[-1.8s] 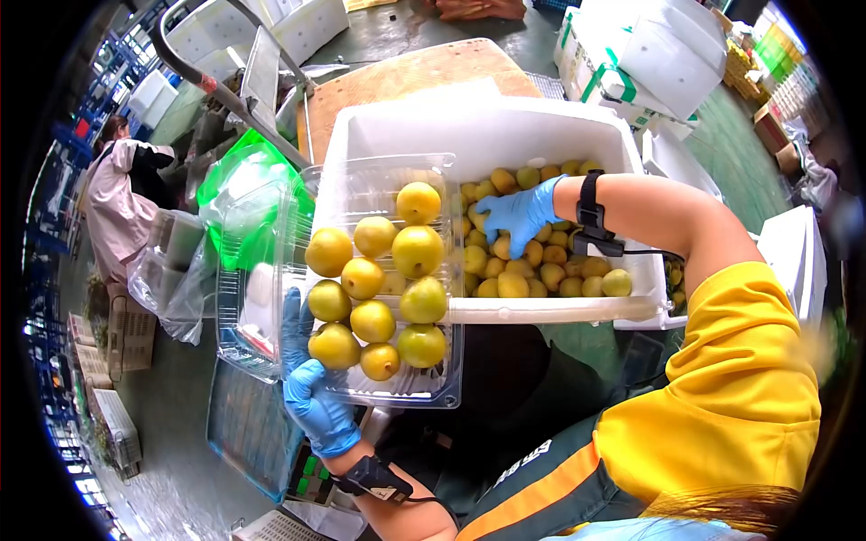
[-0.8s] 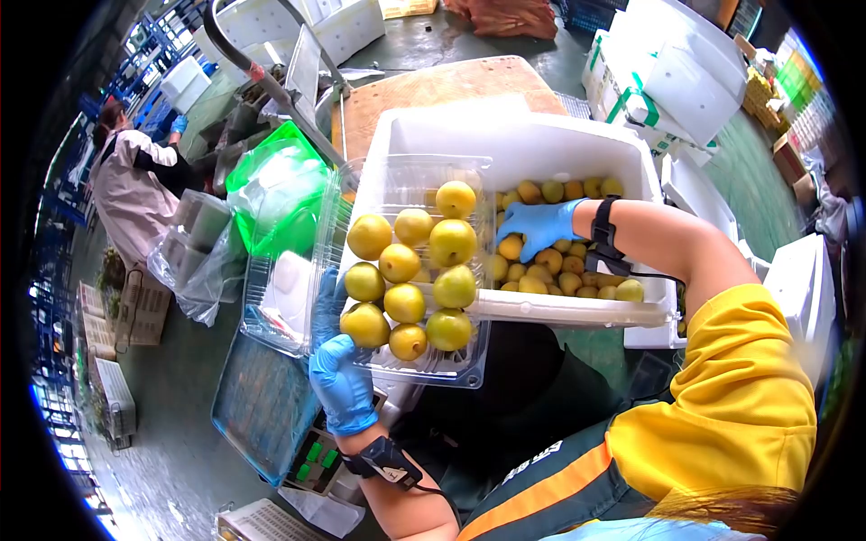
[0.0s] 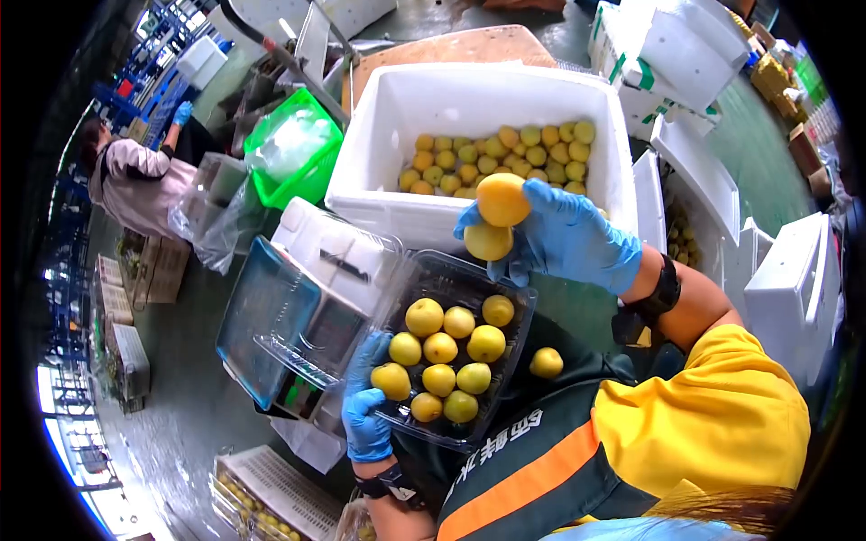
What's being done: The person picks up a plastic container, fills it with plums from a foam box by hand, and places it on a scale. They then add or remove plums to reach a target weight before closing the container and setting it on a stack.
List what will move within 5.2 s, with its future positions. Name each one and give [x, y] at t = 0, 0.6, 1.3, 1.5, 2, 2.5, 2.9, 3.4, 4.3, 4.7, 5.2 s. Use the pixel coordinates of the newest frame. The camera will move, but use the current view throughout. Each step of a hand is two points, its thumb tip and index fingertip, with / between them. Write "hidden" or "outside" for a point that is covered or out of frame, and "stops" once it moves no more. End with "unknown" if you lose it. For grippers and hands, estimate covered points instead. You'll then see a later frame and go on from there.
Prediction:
clear plastic clamshell container: [436, 352] [450, 346] [443, 352] [449, 347] [448, 336] [446, 334] [444, 335] [443, 339] [439, 346] [443, 342] [447, 340]
orange and green plum pair: [497, 216] [449, 366] [457, 367] [454, 368] [455, 361] [453, 360] stops
yellow plum: [547, 362] [569, 346] [488, 320] [481, 307] [481, 303] stops
pale green plum: hidden hidden hidden hidden hidden hidden [428, 132] [415, 207] [401, 345] stops
yellow plum with leaf: hidden hidden hidden hidden hidden hidden [449, 142] [464, 211] [450, 243] [499, 223] [545, 212]
left hand: [375, 393]/[375, 334] [390, 388]/[387, 331] [393, 397]/[390, 342] [391, 397]/[390, 340] [393, 382]/[387, 335] [390, 380]/[386, 337] stops
right hand: [532, 181]/[469, 213] [569, 366]/[561, 345] [504, 334]/[462, 316] [461, 155]/[429, 136] [441, 185]/[429, 171] [441, 188]/[420, 175] [434, 124]/[416, 126] [413, 175]/[391, 217] [473, 232]/[415, 230] [528, 197]/[458, 217] [554, 219]/[523, 199]

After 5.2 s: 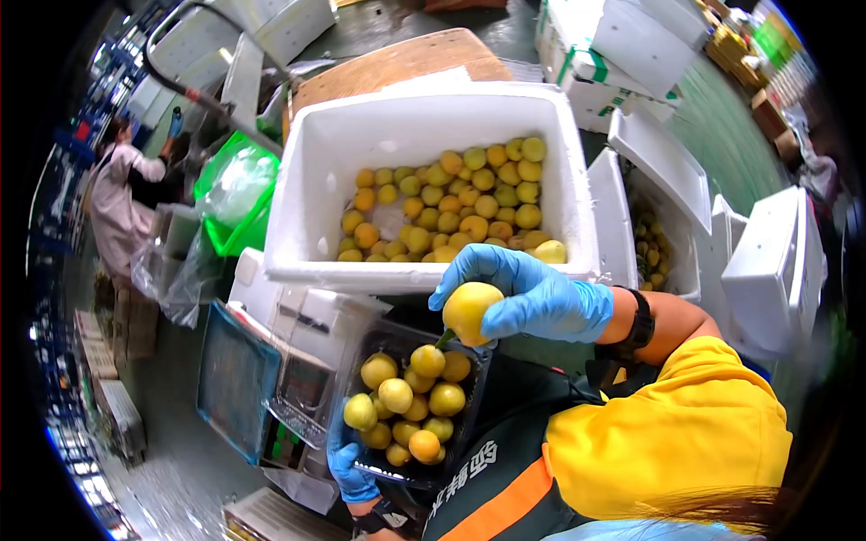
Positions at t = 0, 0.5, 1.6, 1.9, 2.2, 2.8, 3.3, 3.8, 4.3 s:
clear plastic clamshell container: [406, 400] [403, 400] [403, 401] [403, 397] [399, 396] [399, 398] [399, 401] [399, 421] [360, 440]
orange and green plum pair: [410, 421] [399, 423] [404, 421] [410, 420] [412, 420] [414, 421] [412, 420] [418, 435] [392, 452]
pale green plum: [360, 411] [350, 412] [354, 413] [360, 414] [364, 413] [365, 415] [363, 412] [371, 427] hidden
yellow plum with leaf: [472, 312] [600, 191] hidden hidden hidden hidden hidden hidden hidden
blemished yellow plum: hidden hidden hidden hidden hidden hidden [392, 194] [375, 392] [372, 435]
orange-yellow plum: hidden hidden hidden hidden hidden hidden [387, 149] [380, 337] [369, 381]
large dull yellow plum: hidden hidden hidden hidden hidden hidden [419, 171] [418, 367] [408, 408]
left hand: [353, 451]/[348, 401] [356, 434]/[348, 389] [352, 450]/[342, 402] [355, 451]/[345, 404] [354, 451]/[345, 403] [356, 451]/[346, 403] [354, 451]/[346, 402] [350, 459]/[344, 424] [386, 474]/[338, 433]
right hand: [481, 327]/[446, 294] [613, 181]/[581, 175] [431, 149]/[399, 127] [415, 249]/[394, 241] [409, 256]/[392, 243] [411, 257]/[382, 251] [395, 153]/[366, 156] [393, 340]/[355, 338] [377, 388]/[347, 387]

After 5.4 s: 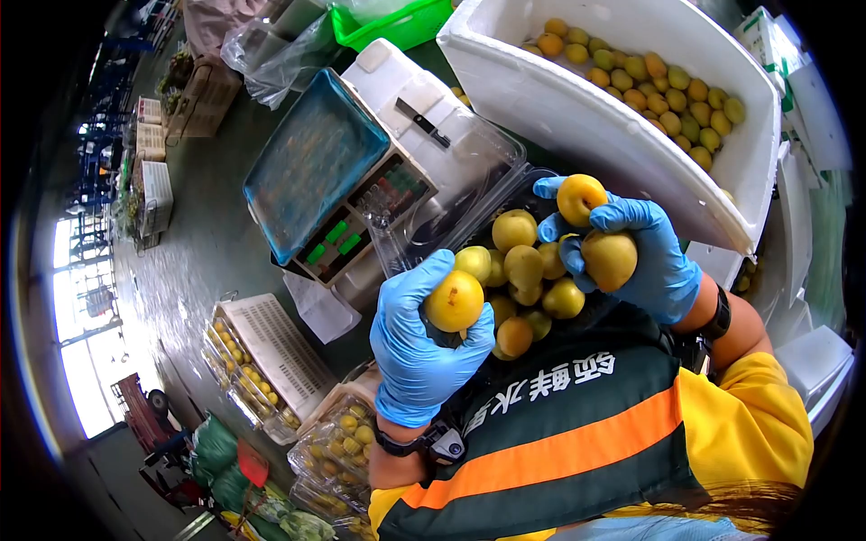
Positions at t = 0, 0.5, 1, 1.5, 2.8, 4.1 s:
orange and green plum pair: [518, 300] [518, 300] [518, 300] [518, 300] [486, 307] [521, 305]
yellow plum: hidden hidden hidden hidden [535, 260] [582, 261]
pale green plum: [472, 264] [472, 264] hidden hidden [440, 271] [477, 269]
blemished yellow plum: [453, 300] [489, 303] [500, 304] [516, 306] [469, 306] [497, 306]
orange-yellow plum: [580, 200] [567, 185] [512, 277] [449, 256] [511, 227] [559, 228]
large dull yellow plum: [609, 258] [609, 256] [591, 320] [591, 224] hidden hidden
left hand: [475, 306]/[437, 251] [494, 320]/[505, 275] [531, 301]/[527, 222] [424, 262]/[452, 202] [405, 270]/[418, 243] [445, 308]/[394, 244]
right hand: [600, 208]/[551, 192] [602, 165]/[544, 199] [539, 255]/[510, 306] [624, 221]/[566, 196] [810, 217]/[819, 199] [693, 56]/[612, 71]

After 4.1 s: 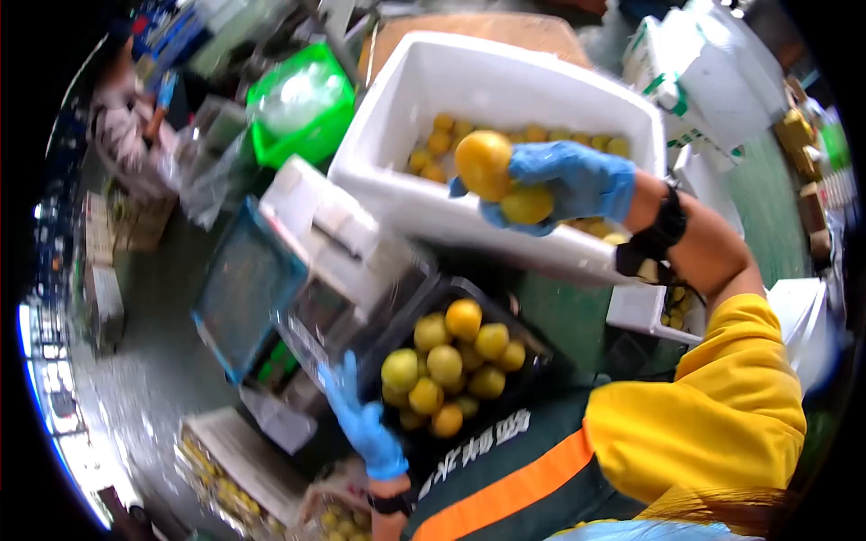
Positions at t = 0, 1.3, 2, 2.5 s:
clear plastic clamshell container: [444, 365] [434, 376] [244, 290] [244, 291]
yellow plum: [491, 341] [490, 328] [268, 256] [267, 257]
pale green plum: [401, 369] [393, 369] [220, 281] [221, 286]
blemished yellow plum: [425, 396] [427, 391] [232, 298] [233, 297]
orange-yellow plum: [463, 319] [455, 311] [252, 246] [252, 250]
pair of yellow plums: [501, 180] [473, 384] [255, 295] [253, 294]
left hand: [378, 407]/[325, 361] [369, 410]/[357, 379] [209, 312]/[200, 301] [208, 408]/[203, 394]
right hand: [517, 159]/[461, 188] [516, 365]/[497, 331] [279, 273]/[271, 269] [438, 78]/[426, 79]

